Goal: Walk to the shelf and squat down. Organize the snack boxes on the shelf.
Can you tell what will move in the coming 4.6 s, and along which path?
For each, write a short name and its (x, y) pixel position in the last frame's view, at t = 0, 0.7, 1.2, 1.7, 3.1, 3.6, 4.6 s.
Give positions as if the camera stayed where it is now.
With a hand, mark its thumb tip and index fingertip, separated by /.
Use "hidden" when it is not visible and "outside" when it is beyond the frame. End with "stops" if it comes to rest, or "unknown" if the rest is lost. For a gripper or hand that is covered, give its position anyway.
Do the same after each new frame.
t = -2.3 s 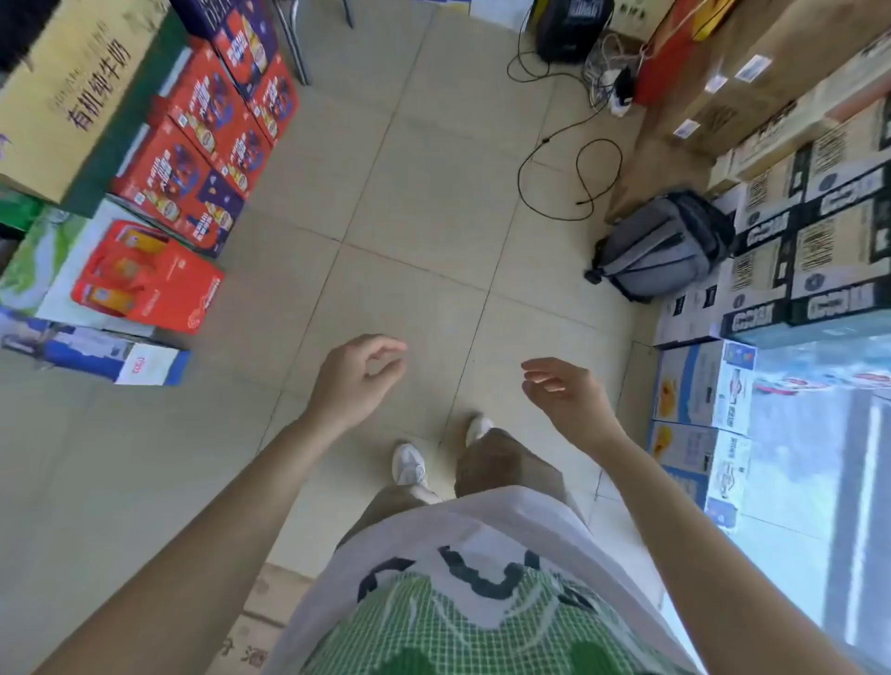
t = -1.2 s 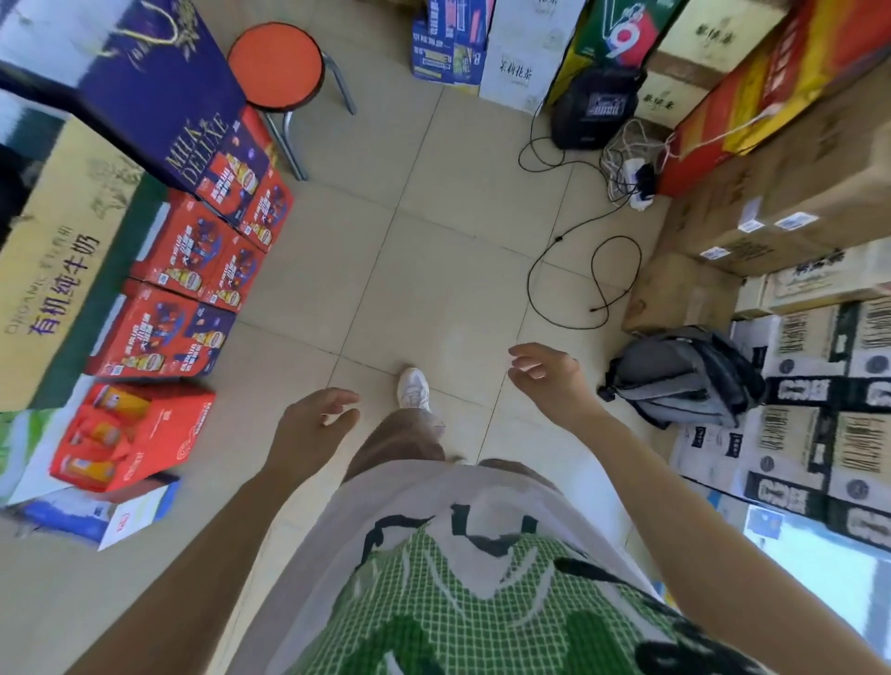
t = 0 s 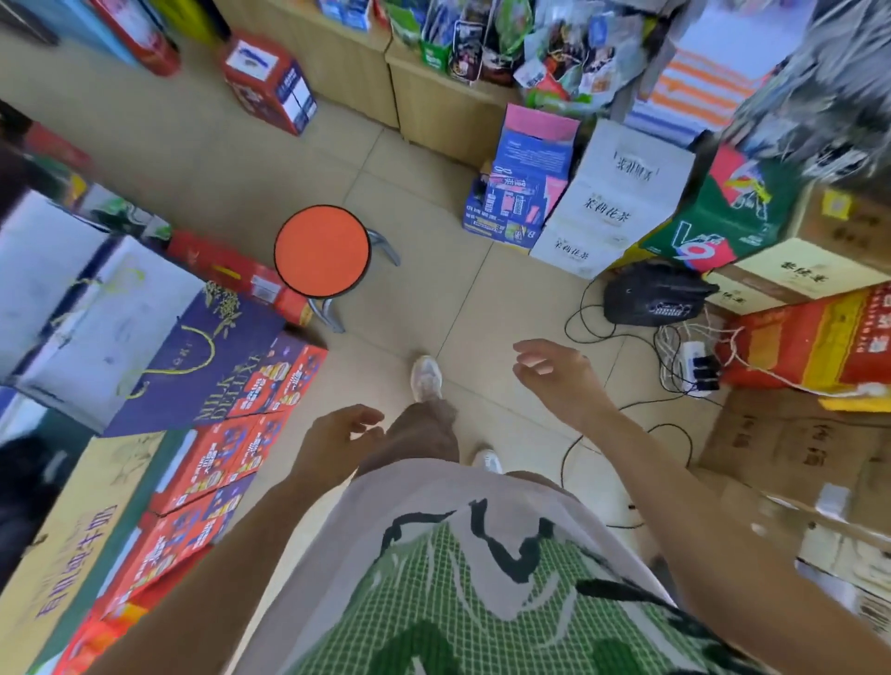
light green seaweed snack box: (406, 20) (406, 20) (406, 20) (406, 20) outside (411, 2) (407, 1)
left hand: (379, 431)/(383, 421) (385, 118)/(385, 122) (321, 59)/(326, 52) outside (356, 18)/(359, 16) (377, 14)/outside (367, 46)/(370, 30)
right hand: (519, 367)/(513, 352) (515, 171)/(510, 161) outside outside (403, 17)/(409, 3) (402, 26)/(411, 9) (434, 80)/(460, 78)

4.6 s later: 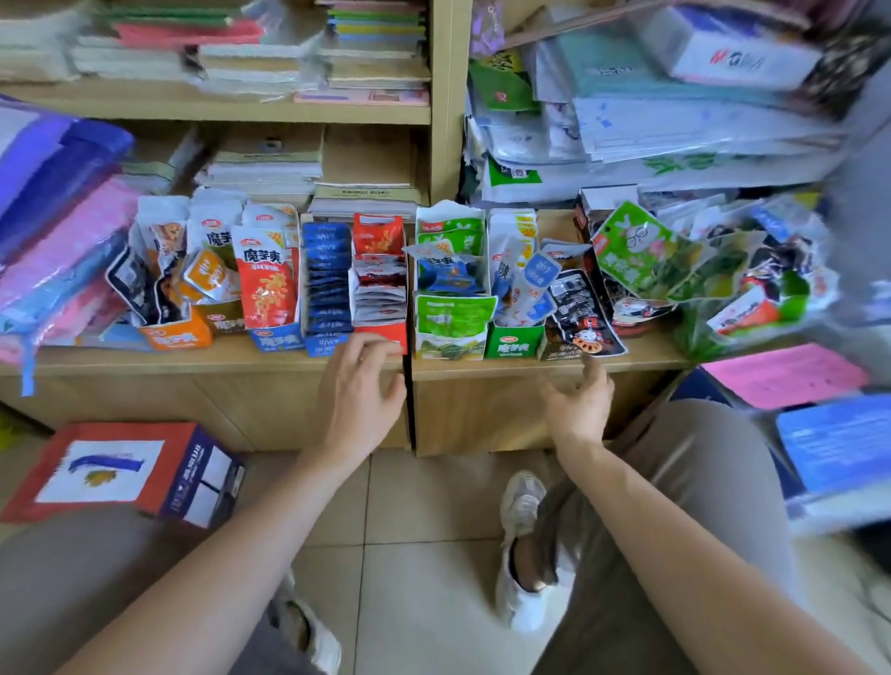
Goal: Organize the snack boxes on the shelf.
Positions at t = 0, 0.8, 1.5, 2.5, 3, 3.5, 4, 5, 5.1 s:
green konjac snack box: (517, 290) (517, 290) (520, 310) (541, 297) (540, 252) (499, 285) (530, 289) (424, 310) (426, 309)
light green seaweed snack box: (451, 283) (451, 283) (455, 281) (456, 278) (456, 278) (432, 288) (450, 286) (446, 277) (446, 277)
black snack packet: (582, 315) (567, 282) (582, 323) stops
brown snack box: (564, 264) (558, 321) (555, 270) stops
left hand: (394, 375)/(396, 348) (496, 382)/(508, 328) (508, 351)/(506, 351) (452, 372)/(425, 319) (381, 372)/(371, 349) (411, 340)/(408, 306) (454, 374)/(460, 330) (329, 370)/(293, 355) (330, 352)/(293, 357)
right hand: (541, 379)/(582, 356) (580, 323)/(590, 323) (556, 374)/(550, 377) (563, 351)/(553, 346) (586, 314)/(569, 307) (545, 353)/(528, 343) (582, 354)/(561, 342) (465, 364)/(450, 351) (467, 362)/(454, 349)

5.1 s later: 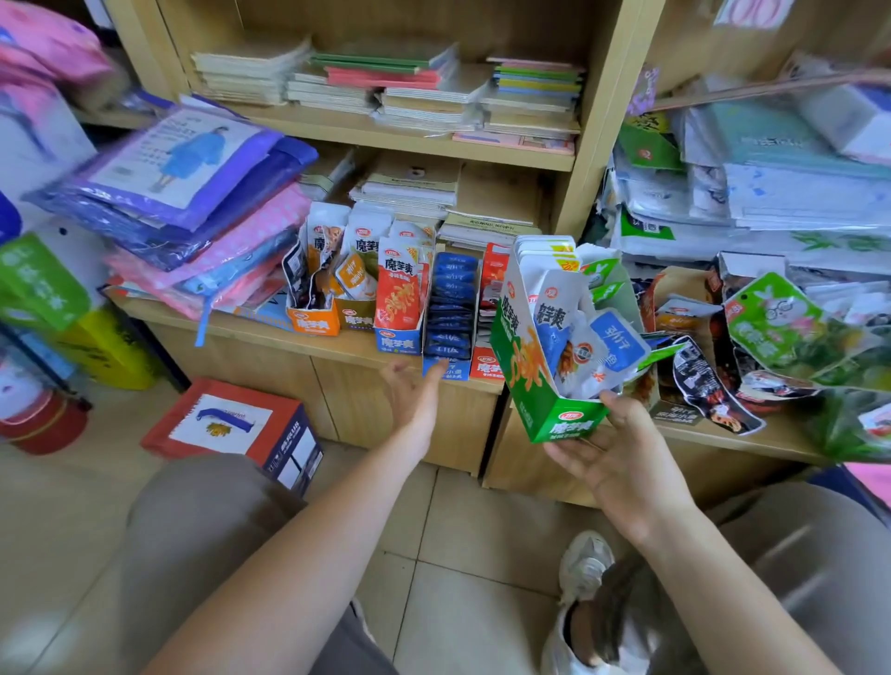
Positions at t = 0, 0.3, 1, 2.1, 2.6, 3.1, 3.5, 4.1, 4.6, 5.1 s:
green konjac snack box: (553, 341) (554, 341) (542, 321) (455, 337) (447, 324) (450, 302) stops
blue snack box: (451, 315) (451, 314) (444, 332) (257, 313) (258, 337) (293, 328) (345, 323) (431, 321) (509, 320) (526, 319)
light green seaweed snack box: (613, 299) (613, 299) (613, 299) (613, 299) (613, 299) (613, 299) (613, 299) (613, 299) (611, 323) (593, 314)
left hand: (444, 363)/(408, 361) (445, 358)/(425, 354) (422, 370)/(421, 358) (227, 364)/(238, 355) (230, 388)/(239, 378) (261, 378)/(276, 367) (310, 371)/(325, 362) (390, 370)/(404, 357) (466, 370)/(470, 345) (481, 369)/(494, 348)
right hand: (596, 399)/(576, 385) (597, 397)/(579, 383) (580, 377)/(565, 367) (458, 384)/(462, 374) (452, 373)/(468, 369) (412, 413)/(420, 363) (498, 377)/(540, 344) (502, 398)/(515, 359) (629, 407)/(678, 380) (570, 397)/(622, 339)

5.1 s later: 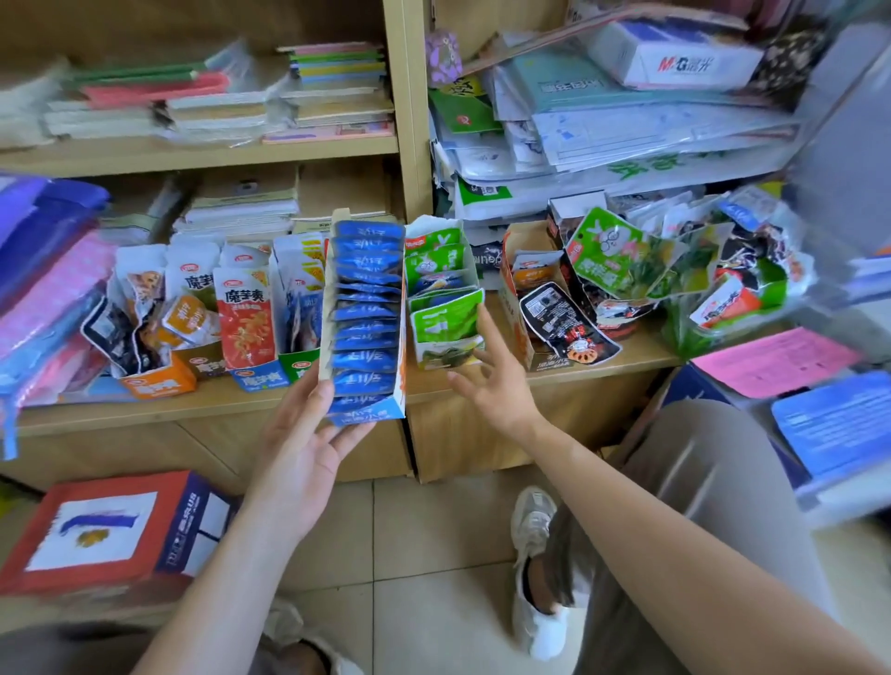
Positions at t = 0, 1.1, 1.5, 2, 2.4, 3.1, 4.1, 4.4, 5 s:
blue snack box: (365, 320) (494, 284) (538, 285) (526, 310) (511, 314) (505, 318) (501, 276) stops
black snack packet: (567, 324) (558, 309) (608, 315) (600, 322) (574, 315) (559, 309) (533, 303) (525, 295) (525, 286)
left hand: (332, 386)/(338, 360) (461, 344)/(455, 315) (515, 341)/(502, 319) (504, 367)/(491, 346) (485, 361)/(477, 347) (497, 388)/(494, 354) (518, 363)/(525, 324) (524, 359)/(532, 333) (567, 351)/(565, 305)
right hand: (448, 379)/(481, 308) (583, 341)/(586, 345) (613, 328)/(612, 358) (604, 337)/(605, 367) (600, 337)/(609, 368) (588, 337)/(583, 356) (557, 371)/(547, 333) (627, 352)/(629, 316) (661, 361)/(661, 291)

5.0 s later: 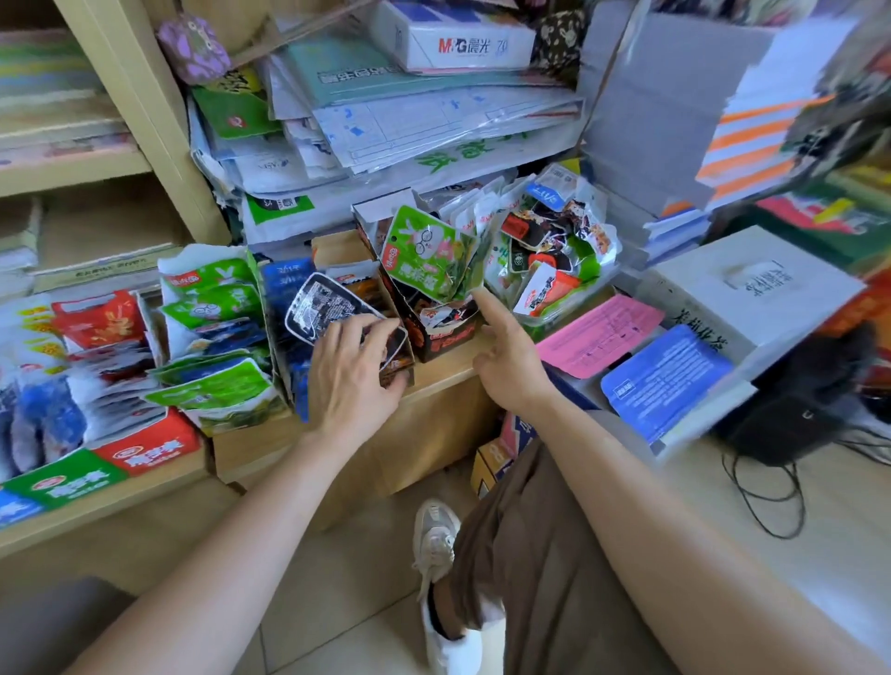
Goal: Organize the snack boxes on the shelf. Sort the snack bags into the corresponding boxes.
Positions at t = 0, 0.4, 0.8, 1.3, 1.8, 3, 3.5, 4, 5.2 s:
black snack packet: (334, 313) (325, 318) (325, 318) (343, 330) (313, 342) stops
black and red snack box: (425, 285) (431, 287) (432, 314) (421, 300) stops
green rabbit snack packet: (476, 257) (476, 257) (476, 257) (476, 257) (499, 251) (256, 347) (255, 264) (276, 266) (259, 282)
green rabbit snack packet: (426, 253) (426, 253) (426, 253) (426, 253) (417, 268) (401, 269) stops
blue konjac snack packet: hidden hidden hidden hidden hidden hidden (177, 343) (209, 333) (54, 344)
left hand: (401, 372)/(387, 323) (443, 311)/(419, 322) (428, 318)/(412, 343) (381, 377)/(380, 354) (424, 323)/(420, 289) (204, 363)/(187, 328) (175, 383)/(179, 426) (218, 342)/(232, 312) outside
right hand: (493, 363)/(478, 290) (544, 331)/(528, 294) (521, 355)/(514, 311) (477, 321)/(492, 246) (517, 277)/(516, 264) (279, 320)/(274, 308) (270, 249)/(278, 244) (290, 249)/(296, 241) (269, 263)/(272, 254)

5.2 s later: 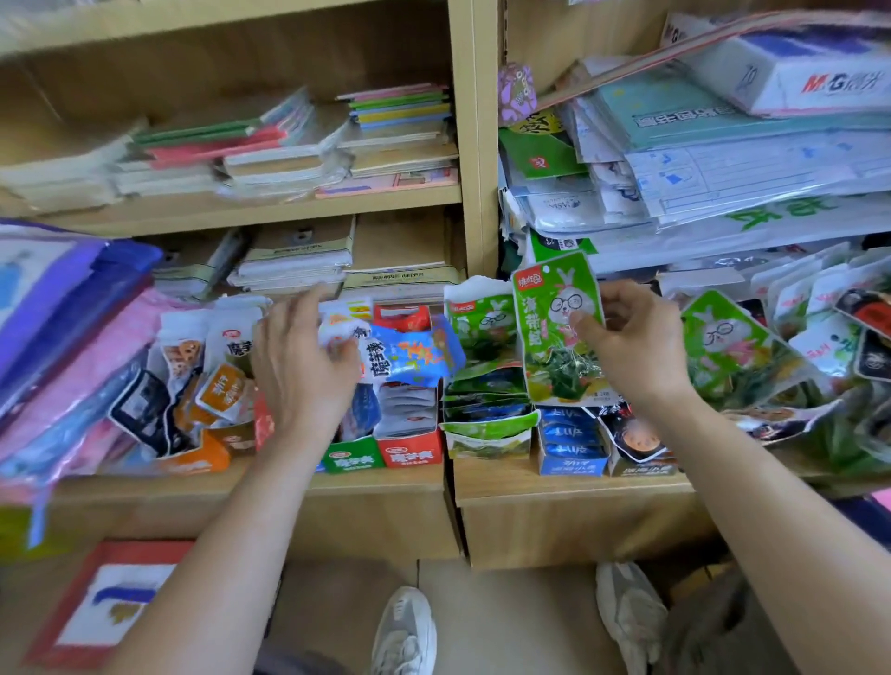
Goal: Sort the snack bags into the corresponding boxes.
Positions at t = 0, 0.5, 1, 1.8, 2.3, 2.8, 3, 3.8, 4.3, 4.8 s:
green rabbit snack packet: (562, 330) (572, 321) (517, 280) (473, 333) (481, 350) (474, 330) (474, 328) (485, 318) stops
blue konjac snack packet: (394, 351) (415, 354) (400, 341) (400, 305) stops
small blue and white snack packet: hidden hidden hidden hidden hidden (496, 370) (493, 360) (580, 292) (594, 284) (561, 302)
left hand: (349, 336)/(327, 289) (463, 376)/(463, 372) (449, 376)/(411, 334) (464, 386)/(429, 278) (463, 337)/(460, 320) (449, 306)/(443, 302) (450, 304)/(442, 299) (453, 349)/(465, 350) (492, 387)/(489, 362) (483, 428)/(482, 364)
right hand: (575, 312)/(578, 303) (584, 306)/(593, 296) (539, 283)/(547, 277) (493, 329)/(502, 323) (522, 344)/(519, 334) (513, 388)/(508, 367) (514, 361)/(509, 361) (638, 266)/(632, 266) (647, 258)/(636, 253) (591, 301)/(586, 308)

